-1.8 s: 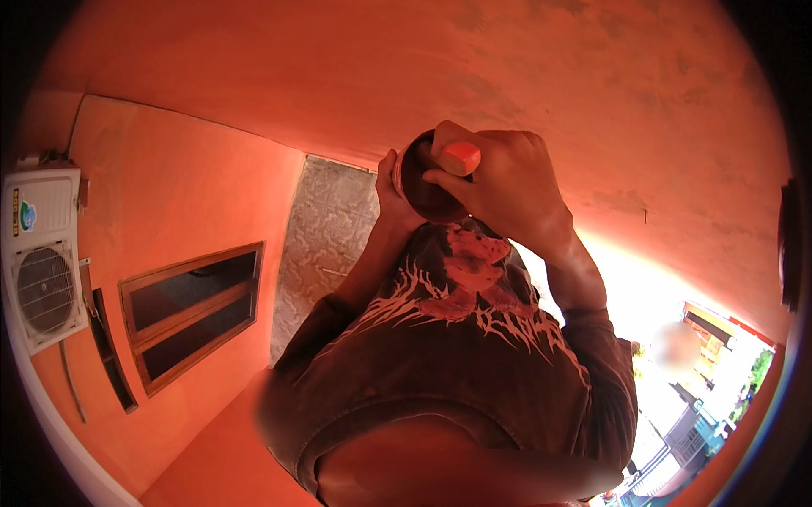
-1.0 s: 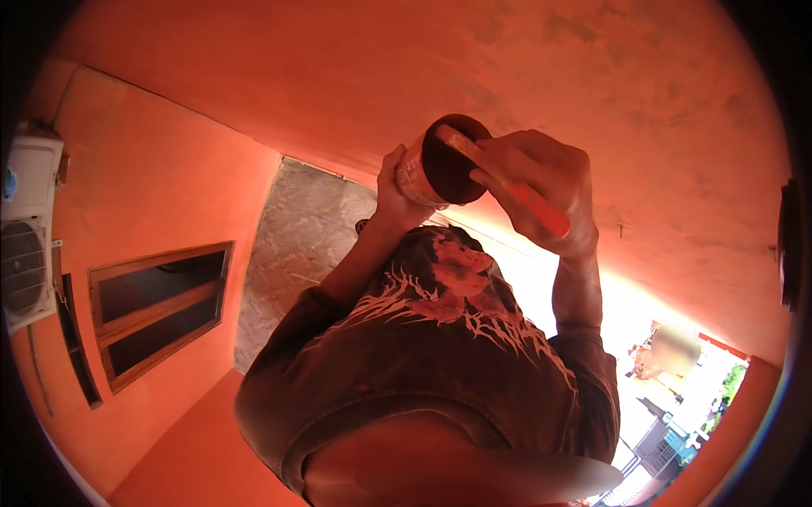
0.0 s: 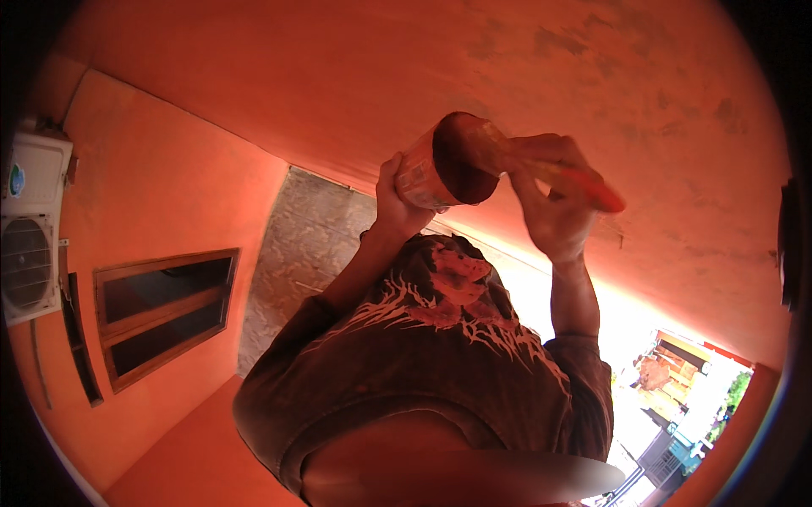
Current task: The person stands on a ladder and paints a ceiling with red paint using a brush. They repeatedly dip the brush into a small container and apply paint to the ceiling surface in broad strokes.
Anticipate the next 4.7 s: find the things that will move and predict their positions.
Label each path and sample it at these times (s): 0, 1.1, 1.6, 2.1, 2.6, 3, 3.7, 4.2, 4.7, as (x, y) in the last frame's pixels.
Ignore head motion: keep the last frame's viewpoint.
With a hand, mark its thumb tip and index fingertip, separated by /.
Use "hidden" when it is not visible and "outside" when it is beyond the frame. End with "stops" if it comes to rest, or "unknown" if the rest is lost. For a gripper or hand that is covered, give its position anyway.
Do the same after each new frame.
small paint container: (445, 161) (461, 185) (466, 182) (444, 165) (448, 133) (410, 132) (390, 126) (419, 123) (440, 122)
paintbrush with red-tipped handle: (523, 162) (520, 157) (513, 161) (542, 155) (606, 133) (622, 50) hidden hidden hidden
left hand: (394, 150)/(434, 143) (403, 163)/(437, 145) (409, 160)/(441, 145) (406, 152)/(440, 134) (398, 124)/(453, 115) (362, 132)/(410, 114) (341, 128)/(391, 110) (369, 117)/(434, 107) (403, 114)/(461, 118)
right hand: (501, 160)/(512, 152) (496, 164)/(511, 150) (498, 159)/(509, 153) (541, 143)/(552, 144) (666, 150)/(642, 125) (687, 86)/(690, 57) unknown

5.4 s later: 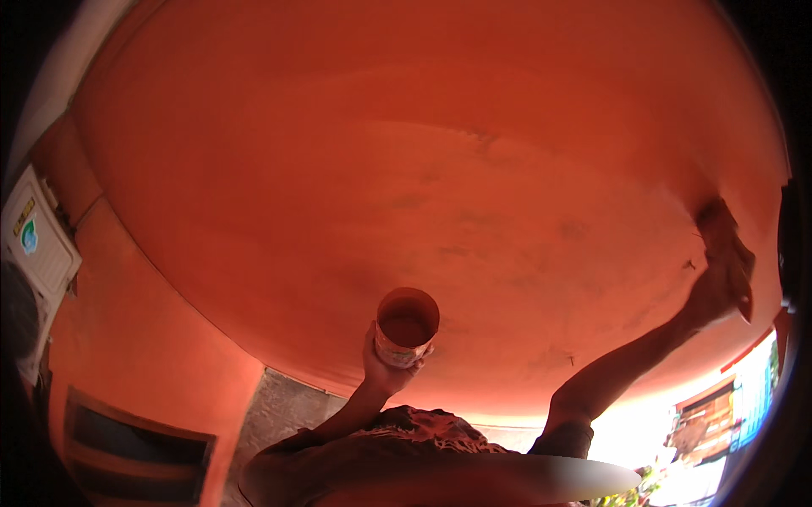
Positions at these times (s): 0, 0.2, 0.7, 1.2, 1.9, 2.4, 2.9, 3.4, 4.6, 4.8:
small paint container: (406, 327) (420, 325) (403, 323) (406, 325) (413, 322) (390, 310) (399, 302) (398, 298) (407, 297) (416, 300)
paintbrush with red-tipped handle: (726, 251) (586, 152) (721, 191) (294, 88) (744, 221) (693, 189) (713, 197) (759, 255) (639, 160) (694, 157)
left hand: (372, 322)/(413, 316) (383, 323)/(427, 313) (365, 325)/(412, 311) (373, 329)/(413, 314) (382, 323)/(425, 313) (372, 304)/(417, 311) (378, 301)/(421, 310) (393, 299)/(429, 308) stops
right hand: (723, 221)/(725, 218) (588, 130)/(587, 114) (713, 177)/(715, 169) (309, 89)/(291, 68) (740, 203)/(744, 195) (689, 179)/(692, 173) (711, 185)/(712, 176) (760, 245)/(762, 242) (626, 158)/(641, 114) (676, 149)/(682, 122)

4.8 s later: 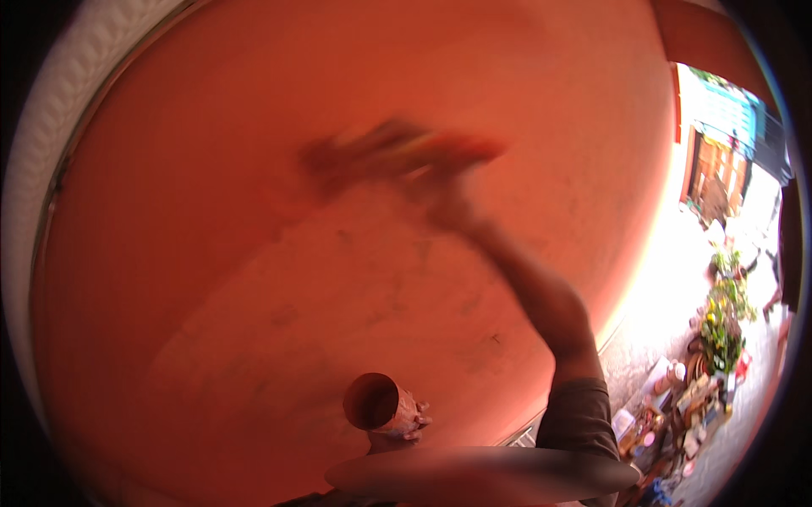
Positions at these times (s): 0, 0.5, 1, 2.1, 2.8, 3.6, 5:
small paint container: (379, 404) (378, 410) (379, 421) (396, 421) (398, 427) (394, 431) (407, 419)
paintbrush with red-tipped handle: (400, 152) (423, 139) (559, 55) (493, 86) (426, 128) (221, 360) (472, 130)
left hand: (367, 417)/(398, 402) (365, 423)/(396, 407) (359, 432)/(395, 413) (373, 429)/(406, 410) (382, 439)/(404, 412) (381, 443)/(396, 418) (388, 436)/(409, 409)
right hand: (376, 174)/(359, 145) (414, 137)/(388, 113) (529, 56)/(529, 47) (481, 74)/(474, 76) (415, 124)/(398, 123) (212, 374)/(207, 358) (449, 118)/(444, 117)

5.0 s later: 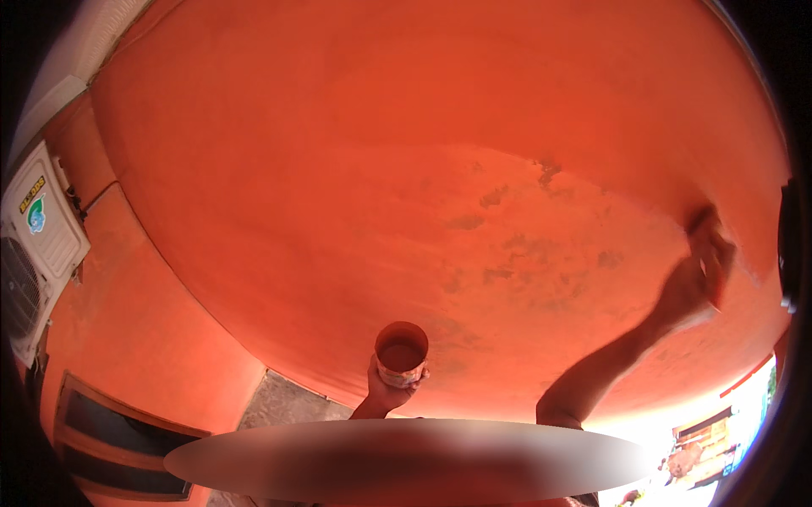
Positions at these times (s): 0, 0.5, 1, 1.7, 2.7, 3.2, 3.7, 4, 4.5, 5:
small paint container: (401, 354) (386, 358) (392, 357) (377, 333) (392, 325) (396, 324) (398, 324) (414, 326) (402, 335) (402, 338)
paintbrush with red-tipped handle: (710, 253) (225, 118) (731, 277) (682, 239) (745, 292) (679, 253) (741, 276) (724, 275) (728, 266) (732, 285)
left hand: (372, 351)/(412, 347) (362, 354)/(403, 345) (366, 353)/(409, 347) (366, 325)/(397, 334) (381, 313)/(413, 330) (385, 309)/(417, 332) (388, 307)/(418, 328) (402, 313)/(431, 332) (394, 320)/(425, 337) (393, 326)/(428, 338)
right hand: (709, 229)/(707, 226) (238, 116)/(241, 106) (726, 253)/(727, 251) (671, 226)/(681, 219) (745, 282)/(744, 278) (678, 249)/(682, 241) (744, 268)/(740, 267) (721, 269)/(724, 266) (730, 258)/(728, 256) (730, 278)/(733, 275)

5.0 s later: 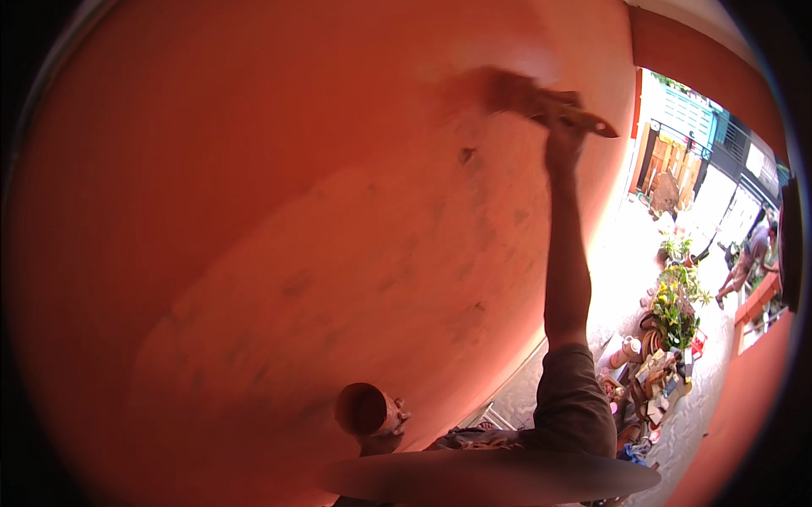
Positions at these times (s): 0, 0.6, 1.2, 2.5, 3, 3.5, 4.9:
small paint container: (368, 411) (365, 414) (370, 412) (349, 440) (351, 430) (348, 434) (369, 446)
paintbrush with red-tipped handle: (546, 105) (458, 150) (278, 316) (451, 175) (202, 443) (475, 183) (321, 438)
left hand: (353, 411)/(382, 392) (351, 421)/(377, 400) (356, 427)/(382, 402) (334, 450)/(354, 423) (332, 437)/(353, 410) (333, 446)/(352, 418) (329, 462)/(342, 428)
right hand: (538, 103)/(538, 97) (455, 153)/(456, 144) (294, 280)/(290, 284) (409, 183)/(404, 175) (216, 391)/(212, 378) (447, 166)/(440, 158) (323, 458)/(314, 451)

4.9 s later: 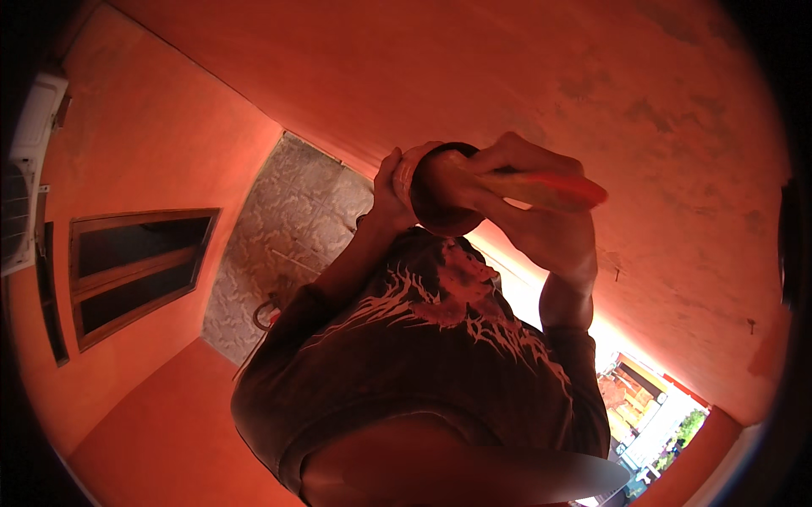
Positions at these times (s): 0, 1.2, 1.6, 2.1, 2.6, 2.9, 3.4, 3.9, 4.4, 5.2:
small paint container: (439, 188) (443, 189) (448, 181) (460, 161) (476, 154) (479, 155) (467, 175) (470, 211) (487, 220) (471, 185)
paintbrush with red-tipped handle: (507, 185) (471, 166) (490, 164) (514, 184) (543, 185) (558, 187) (556, 198) (564, 239) (572, 242) (597, 179)
left hand: (391, 146)/(446, 145) (393, 148)/(450, 143) (402, 147)/(451, 143) (407, 141)/(462, 137) (426, 133)/(470, 135) (428, 135)/(475, 138) (418, 137)/(471, 138) (421, 155)/(474, 163) (453, 165)/(492, 172) (429, 141)/(473, 147)
right hand: (468, 191)/(476, 176) (456, 184)/(467, 157) (474, 181)/(486, 159) (502, 185)/(502, 159) (523, 181)/(538, 164) (539, 175)/(556, 180) (534, 210)/(538, 198) (570, 261)/(548, 242) (598, 272)/(553, 242) (632, 187)/(626, 162)

